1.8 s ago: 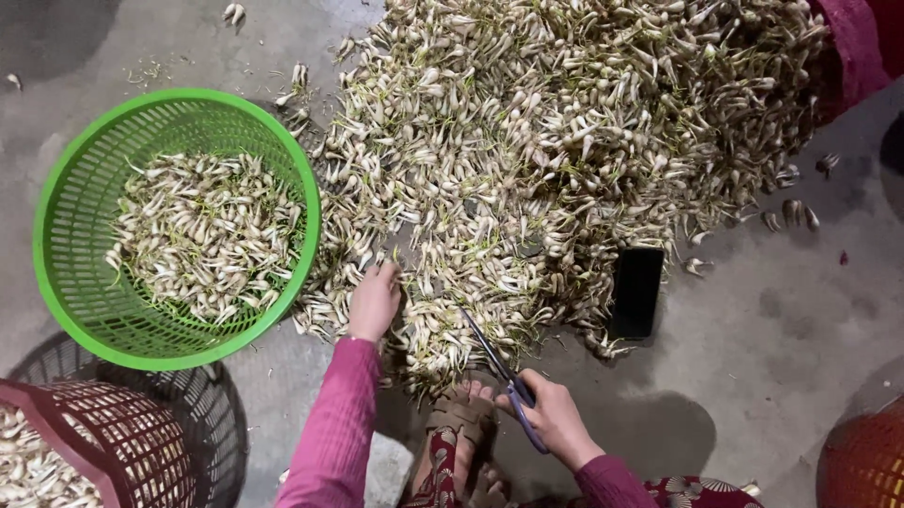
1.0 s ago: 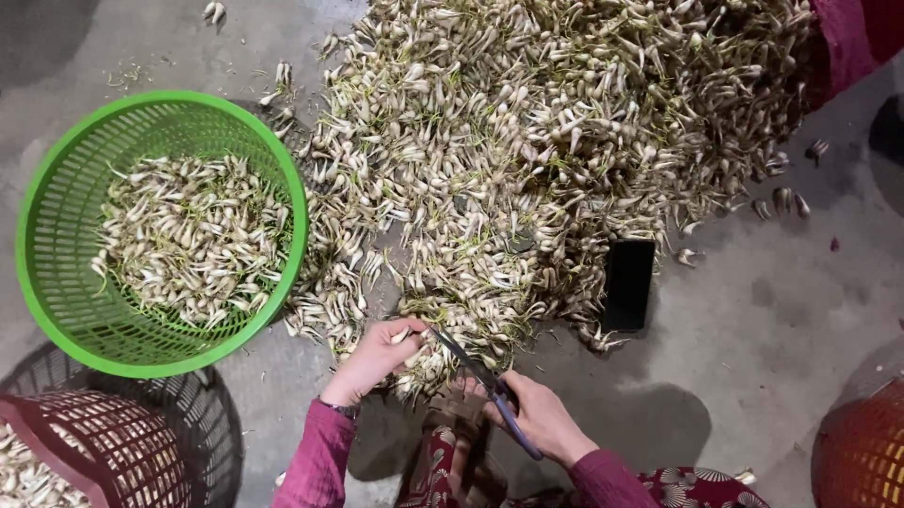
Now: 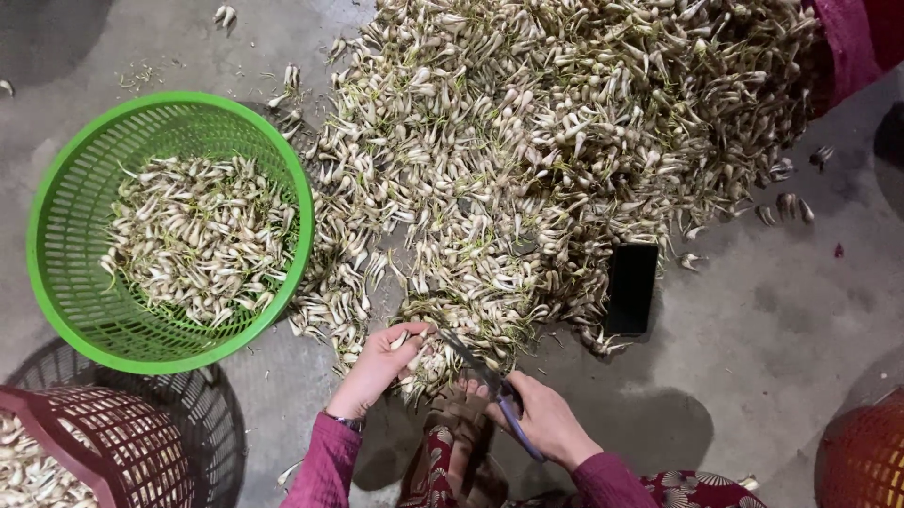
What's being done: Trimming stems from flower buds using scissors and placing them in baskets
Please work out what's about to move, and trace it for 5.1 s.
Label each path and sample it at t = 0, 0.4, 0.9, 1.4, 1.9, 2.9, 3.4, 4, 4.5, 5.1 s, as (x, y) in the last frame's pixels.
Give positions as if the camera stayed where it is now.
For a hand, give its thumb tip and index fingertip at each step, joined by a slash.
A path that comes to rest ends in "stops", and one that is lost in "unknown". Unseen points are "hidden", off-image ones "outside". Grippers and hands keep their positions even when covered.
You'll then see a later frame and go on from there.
purple-handled scissors: (496, 388) (492, 386) (497, 375) (503, 373) (481, 395) (501, 380) (488, 388) (500, 379) (484, 387) (504, 372)
left hand: (419, 344)/(433, 331) (416, 351)/(428, 334) (119, 401)/(64, 367) (351, 282)/(351, 282) (416, 359)/(426, 360) (385, 290)/(390, 288) (433, 351)/(434, 354) (367, 267)/(365, 259) (424, 351)/(434, 350) (385, 265)/(390, 264)
right hand: (485, 407)/(512, 405) (481, 409)/(506, 406) (485, 399)/(512, 402) (493, 396)/(516, 402) (479, 418)/(489, 389) (493, 402)/(513, 399) (476, 410)/(506, 404) (492, 400)/(514, 398) (478, 410)/(497, 396) (492, 394)/(516, 398)

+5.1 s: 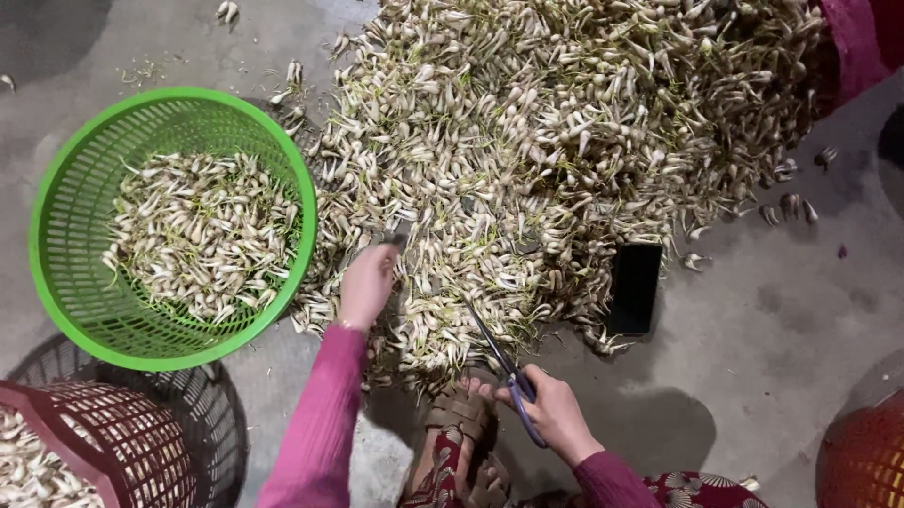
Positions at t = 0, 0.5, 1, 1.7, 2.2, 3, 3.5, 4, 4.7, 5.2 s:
purple-handled scissors: (508, 373) (507, 377) (505, 380) (501, 377) (507, 371) (502, 381) (499, 377) (500, 378) (486, 397) (483, 399)
small bunch of white buds: hidden hidden hidden hidden hidden hidden hidden hidden (386, 335) (413, 362)
left hand: (389, 264)/(394, 263) (373, 276)/(378, 270) (394, 273)/(392, 274) (435, 323)/(433, 328) (435, 288)/(416, 288) (438, 334)/(446, 326) (185, 377)/(195, 370) (345, 323)/(355, 291) (391, 355)/(396, 336) (414, 375)/(416, 353)
right hand: (496, 394)/(520, 398) (494, 395)/(521, 401) (495, 400)/(517, 397) (490, 392)/(517, 402) (493, 390)/(520, 399) (494, 401)/(514, 397) (488, 396)/(515, 403) (488, 398)/(516, 407) (477, 417)/(495, 406) (473, 425)/(503, 416)

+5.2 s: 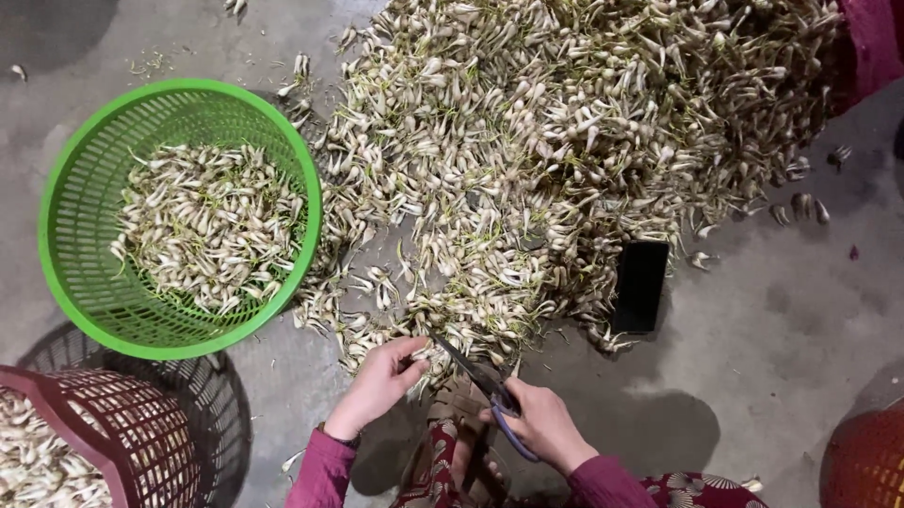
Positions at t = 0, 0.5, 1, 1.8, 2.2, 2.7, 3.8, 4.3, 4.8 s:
purple-handled scissors: (490, 392) (490, 392) (503, 378) (489, 387) (495, 394) (501, 385) (490, 400) (486, 403) (501, 394)
left hand: (422, 366)/(425, 345) (425, 366)/(429, 341) (391, 305)/(373, 294) (424, 358)/(427, 341) (413, 371)/(415, 350) (264, 363)/(266, 373) (409, 371)/(416, 334) (409, 370)/(422, 344) (409, 369)/(421, 342)
right hand: (479, 418)/(510, 410) (482, 415)/(514, 406) (492, 402)/(523, 405) (483, 412)/(512, 407) (481, 417)/(504, 411) (490, 407)/(516, 407) (490, 423)/(515, 420) (482, 428)/(513, 423) (491, 420)/(520, 414)

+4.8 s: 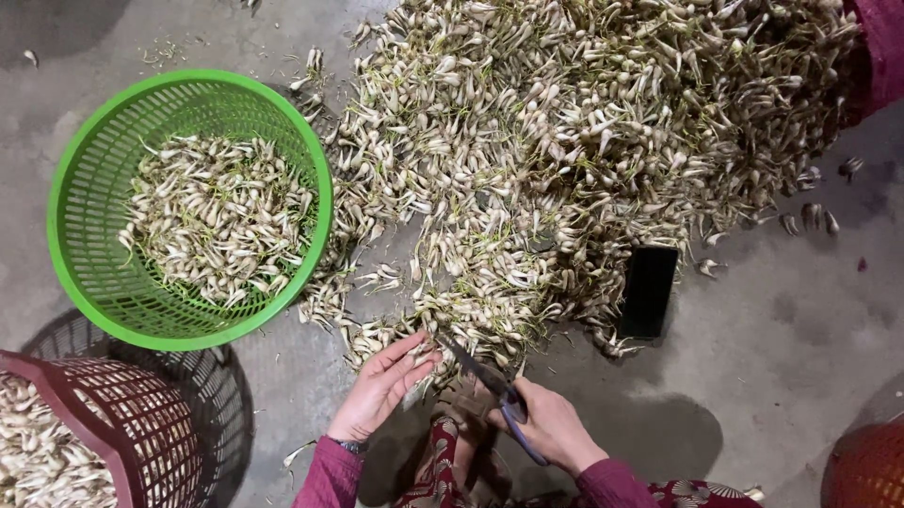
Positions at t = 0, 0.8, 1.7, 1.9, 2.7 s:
left hand: (410, 362)/(424, 336) (410, 359)/(409, 321) (370, 336)/(368, 325) (360, 335)/(360, 326) (400, 354)/(403, 336)

